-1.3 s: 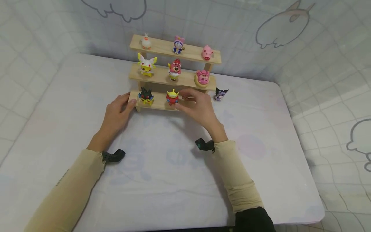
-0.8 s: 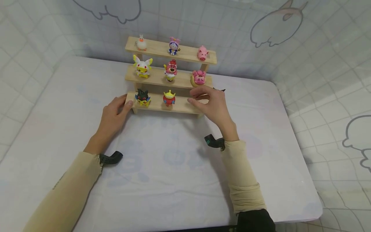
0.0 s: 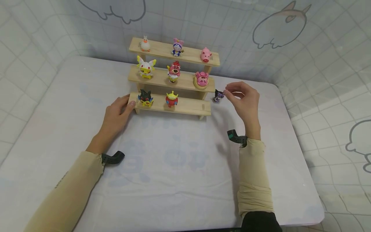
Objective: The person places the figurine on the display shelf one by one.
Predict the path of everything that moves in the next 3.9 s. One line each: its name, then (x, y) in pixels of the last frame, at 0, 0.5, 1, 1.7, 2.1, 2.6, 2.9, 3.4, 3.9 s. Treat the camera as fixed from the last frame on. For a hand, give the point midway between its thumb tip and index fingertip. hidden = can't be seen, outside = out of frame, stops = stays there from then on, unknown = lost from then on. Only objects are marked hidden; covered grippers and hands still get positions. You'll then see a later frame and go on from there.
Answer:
black and purple Kuromi figurine: (219, 96) (219, 96) (219, 95) (219, 96) (219, 99) (220, 103) (222, 102) (215, 103) (203, 106)
right hand: (222, 88) (221, 90) (215, 94) (216, 93) (216, 96) (216, 102) (218, 100) (212, 102) (199, 104)

